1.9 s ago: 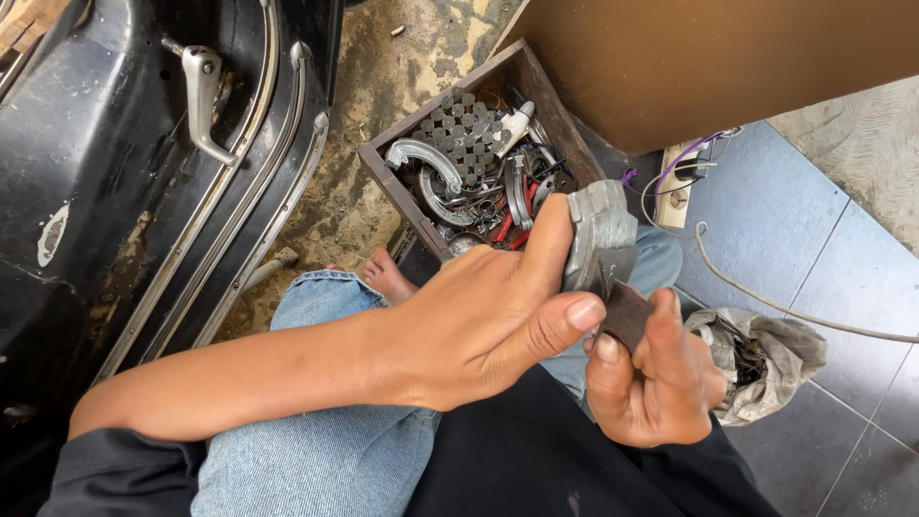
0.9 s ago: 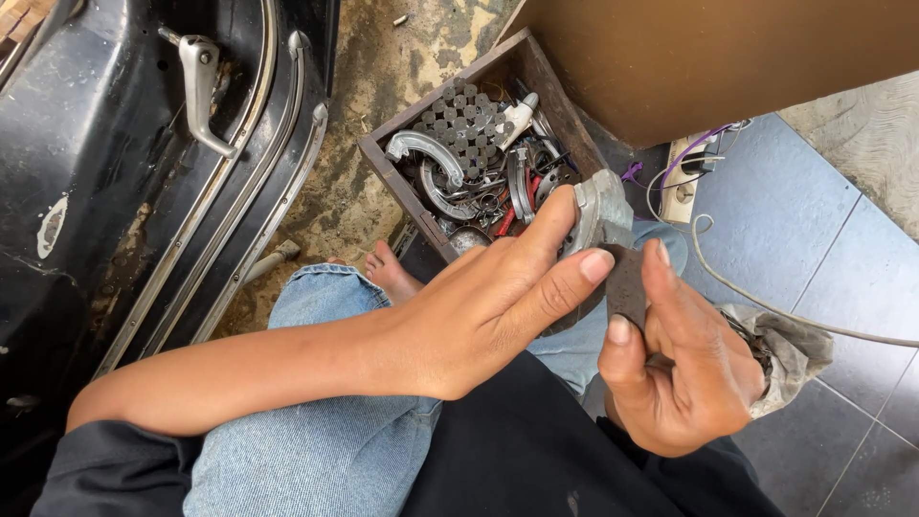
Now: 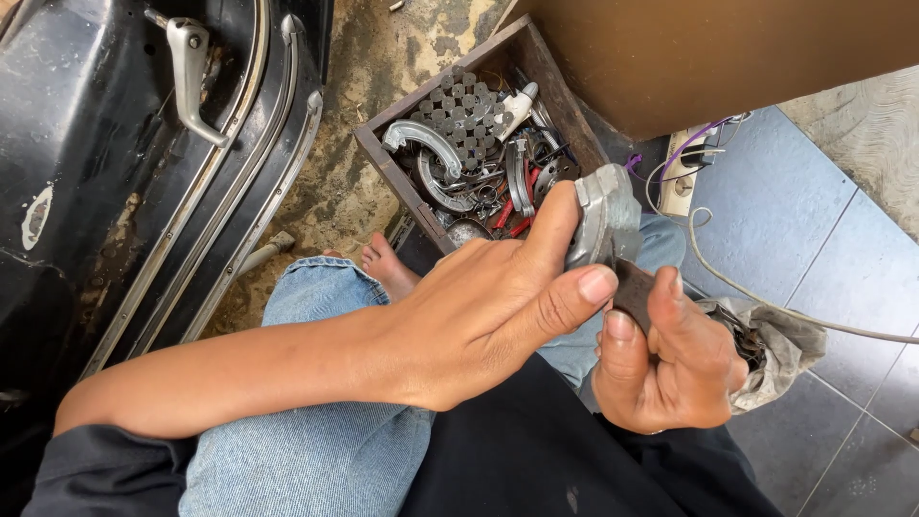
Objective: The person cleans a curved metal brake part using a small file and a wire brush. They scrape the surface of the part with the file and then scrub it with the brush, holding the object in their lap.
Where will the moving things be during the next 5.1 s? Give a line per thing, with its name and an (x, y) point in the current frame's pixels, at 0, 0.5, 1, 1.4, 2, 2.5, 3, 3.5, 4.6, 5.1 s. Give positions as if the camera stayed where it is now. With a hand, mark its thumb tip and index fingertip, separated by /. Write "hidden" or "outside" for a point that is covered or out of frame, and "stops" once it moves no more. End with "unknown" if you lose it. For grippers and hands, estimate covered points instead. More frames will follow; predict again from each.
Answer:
curved grey metal brake shoe: (606, 237) (596, 225) (598, 230) (611, 252) (618, 256) (619, 255) (617, 254) (615, 255) (606, 243) (615, 239)
small flat dark file: (633, 292) (630, 273) (627, 271) (652, 288) (652, 305) (652, 312) (655, 313) (651, 319) (651, 305) (659, 299)
left hand: (590, 280)/(570, 235) (578, 263)/(572, 211) (581, 276)/(571, 227) (581, 260)/(616, 201) (571, 264)/(570, 190) (566, 263)/(569, 193) (564, 258)/(599, 185) (567, 260)/(606, 213) (569, 263)/(615, 197) (571, 245)/(614, 188)
right hand: (628, 309)/(669, 283) (619, 294)/(668, 264) (617, 291)/(662, 255) (636, 326)/(705, 261) (628, 340)/(702, 304) (631, 349)/(699, 323) (631, 341)/(703, 326) (626, 338)/(700, 318) (638, 295)/(604, 303) (643, 336)/(694, 312)

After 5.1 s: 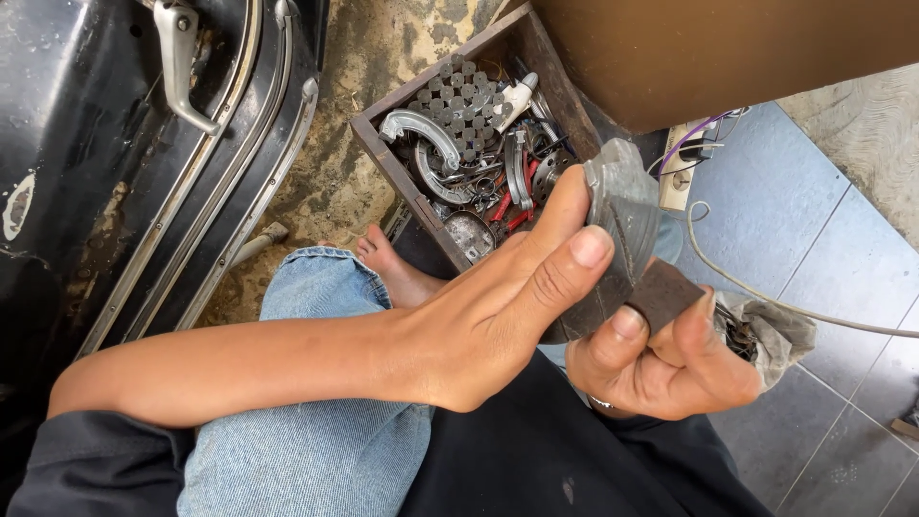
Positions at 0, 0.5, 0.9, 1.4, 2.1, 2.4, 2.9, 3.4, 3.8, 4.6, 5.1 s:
curved grey metal brake shoe: (625, 234) (628, 240) (614, 234) (596, 218) (596, 192) (604, 192) (598, 168) (593, 150) (574, 141) (576, 139) (577, 150)
small flat dark file: (663, 294) (655, 312) (646, 303) (624, 271) (626, 238) (633, 216) (623, 180) (621, 165) (610, 169) (591, 176) (591, 204)
left hand: (583, 239)/(622, 181) (590, 289)/(606, 209) (580, 285)/(587, 185) (569, 267)/(570, 170) (582, 229)/(569, 200) (582, 212)/(604, 200) (578, 189)/(570, 204) (584, 190)/(589, 157) (564, 168)/(563, 175) (565, 171)/(571, 178) (569, 180)/(546, 205)
right hand: (646, 331)/(698, 308) (638, 347)/(687, 317) (630, 327)/(670, 313) (609, 297)/(651, 269) (631, 258)/(653, 236) (654, 233)/(657, 191) (640, 165)/(648, 156) (618, 160)/(625, 122) (600, 137)/(589, 116) (591, 155)/(602, 176) (598, 186)/(603, 203)

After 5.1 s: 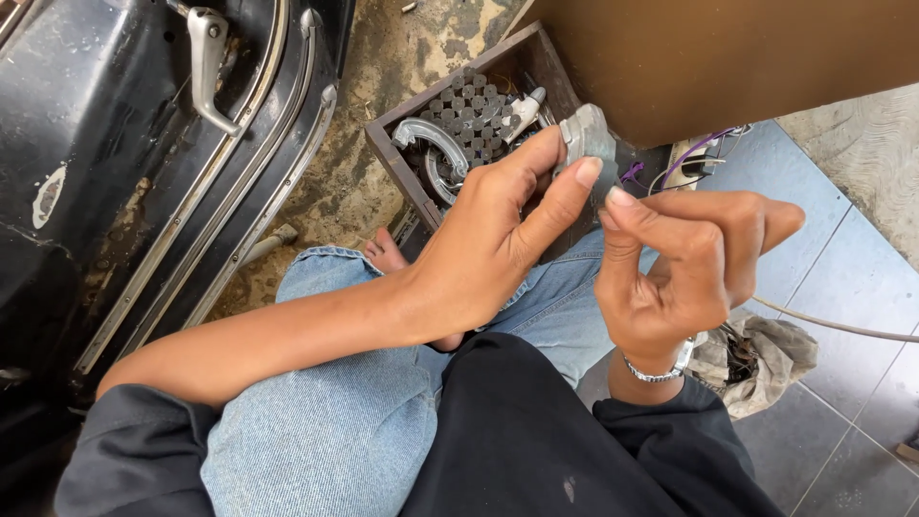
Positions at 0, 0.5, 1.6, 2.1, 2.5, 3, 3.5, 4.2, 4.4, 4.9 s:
curved grey metal brake shoe: (593, 152) (586, 175) (615, 162) (567, 156) (619, 211) (634, 238) (630, 251) (638, 203) (625, 212) (640, 224)
small flat dark file: (603, 204) (648, 227) (640, 236) (646, 242) (651, 247) (660, 263) (666, 271) (658, 252) (661, 255) (635, 310)
left hand: (586, 178)/(563, 203) (560, 157)/(587, 164) (610, 177)/(597, 211) (546, 190)/(567, 88) (610, 186)/(635, 216) (626, 218)/(601, 260) (627, 210)/(606, 268) (624, 210)/(667, 182) (608, 205)/(658, 154) (624, 235)/(665, 198)
right hand: (610, 187)/(614, 203) (648, 212)/(666, 223) (648, 212)/(665, 243) (581, 224)/(591, 230) (652, 232)/(683, 250) (664, 255)/(701, 260) (668, 266)/(706, 257) (664, 247)/(700, 249) (662, 252)/(707, 257) (633, 309)/(662, 336)

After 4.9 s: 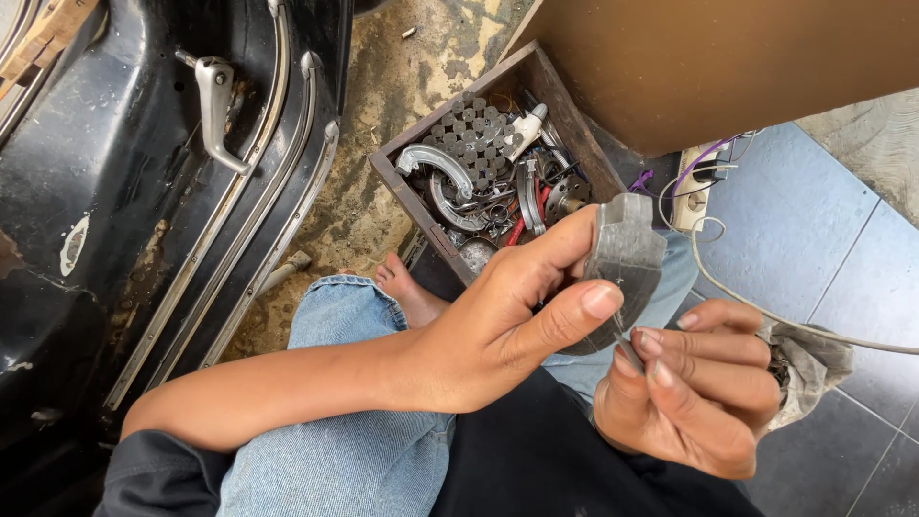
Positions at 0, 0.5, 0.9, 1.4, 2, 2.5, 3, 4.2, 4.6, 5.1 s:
curved grey metal brake shoe: (623, 273) (621, 271) (610, 266) (614, 271) (612, 268) (594, 272) (593, 267) (596, 253) (608, 252) (611, 274)
small flat dark file: (629, 352) (631, 349) (619, 339) (617, 342) (626, 341) (634, 327) (632, 321) (633, 325) (635, 314) (666, 282)
left hand: (604, 290)/(651, 241) (608, 290)/(647, 239) (580, 302)/(636, 221) (578, 281)/(636, 217) (586, 276)/(633, 217) (566, 236)/(632, 220) (559, 230)/(617, 241) (573, 297)/(589, 189) (589, 285)/(616, 225) (576, 294)/(626, 218)
right hand: (627, 351)/(657, 380) (624, 348)/(648, 381) (602, 333)/(620, 367) (603, 334)/(621, 371) (616, 333)/(641, 365) (624, 327)/(680, 327) (623, 329)/(669, 338) (623, 325)/(652, 340) (620, 312)/(660, 320) (669, 298)/(665, 291)

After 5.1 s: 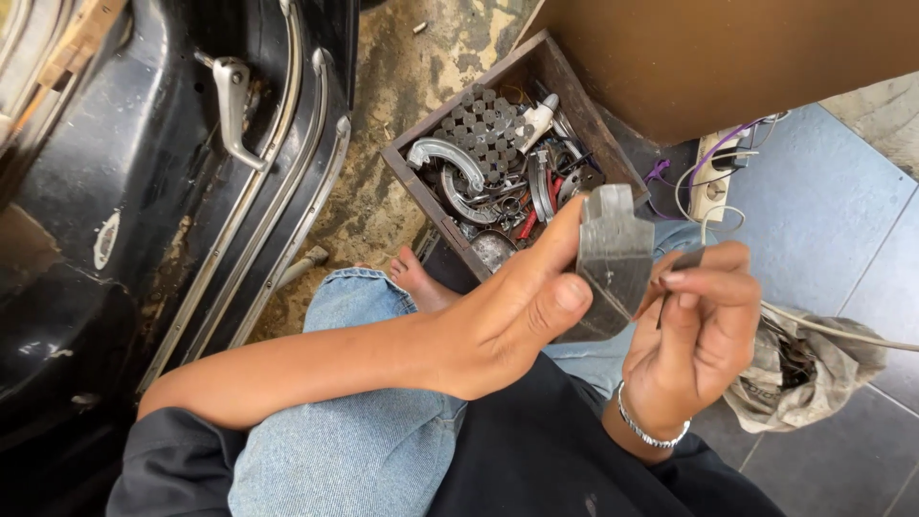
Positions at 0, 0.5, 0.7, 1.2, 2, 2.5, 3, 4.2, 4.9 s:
curved grey metal brake shoe: (615, 266) (615, 274) (616, 291) (635, 305) (593, 228) (584, 216) (576, 189) (505, 166) (510, 167)
small flat dark file: (678, 273) (672, 329) (677, 319) (680, 264) (672, 280) (604, 267) (588, 253) (532, 217) (544, 221)
left hand: (576, 287)/(632, 208) (603, 322)/(645, 237) (603, 339)/(646, 257) (566, 215)/(619, 310) (568, 228)/(584, 285) (549, 207)/(572, 281) (550, 210)/(562, 260) (472, 176)/(527, 208) (474, 177)/(533, 204)
right hand: (681, 290)/(677, 283) (562, 334)/(649, 298) (579, 311)/(650, 286) (663, 322)/(664, 287) (677, 236)/(717, 287) (592, 259)/(613, 233) (586, 236)/(611, 241) (546, 200)/(552, 194) (570, 207)/(570, 203)

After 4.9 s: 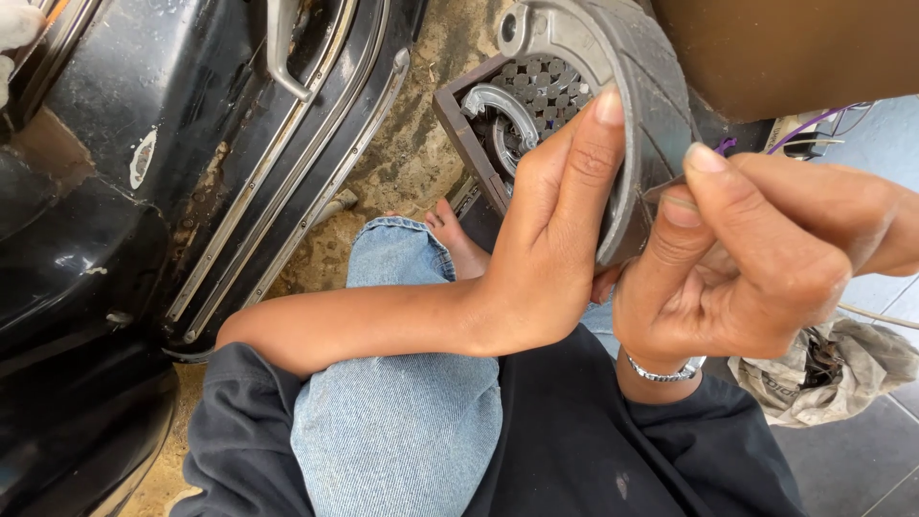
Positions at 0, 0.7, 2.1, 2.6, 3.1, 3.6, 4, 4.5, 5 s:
curved grey metal brake shoe: (649, 115) (667, 142) (681, 129) (677, 124) (657, 108) (640, 106) (635, 106) (640, 116) (678, 139)
small flat dark file: (663, 187) (685, 205) (699, 228) (705, 218) (685, 196) (667, 193) (658, 187) (657, 189) (677, 237)
left hand: (607, 121)/(661, 164) (629, 148)/(673, 197) (639, 148)/(683, 189) (637, 143)/(680, 185) (616, 124)/(674, 153) (600, 120)/(650, 161) (597, 122)/(651, 155) (601, 125)/(648, 169) (644, 155)/(672, 210)
right hand: (698, 174)/(708, 169) (711, 188)/(725, 189) (745, 225)/(770, 217) (761, 217)/(774, 209) (718, 198)/(742, 191) (701, 182)/(710, 178) (674, 181)/(694, 169) (673, 193)/(691, 175) (701, 206)/(723, 222)

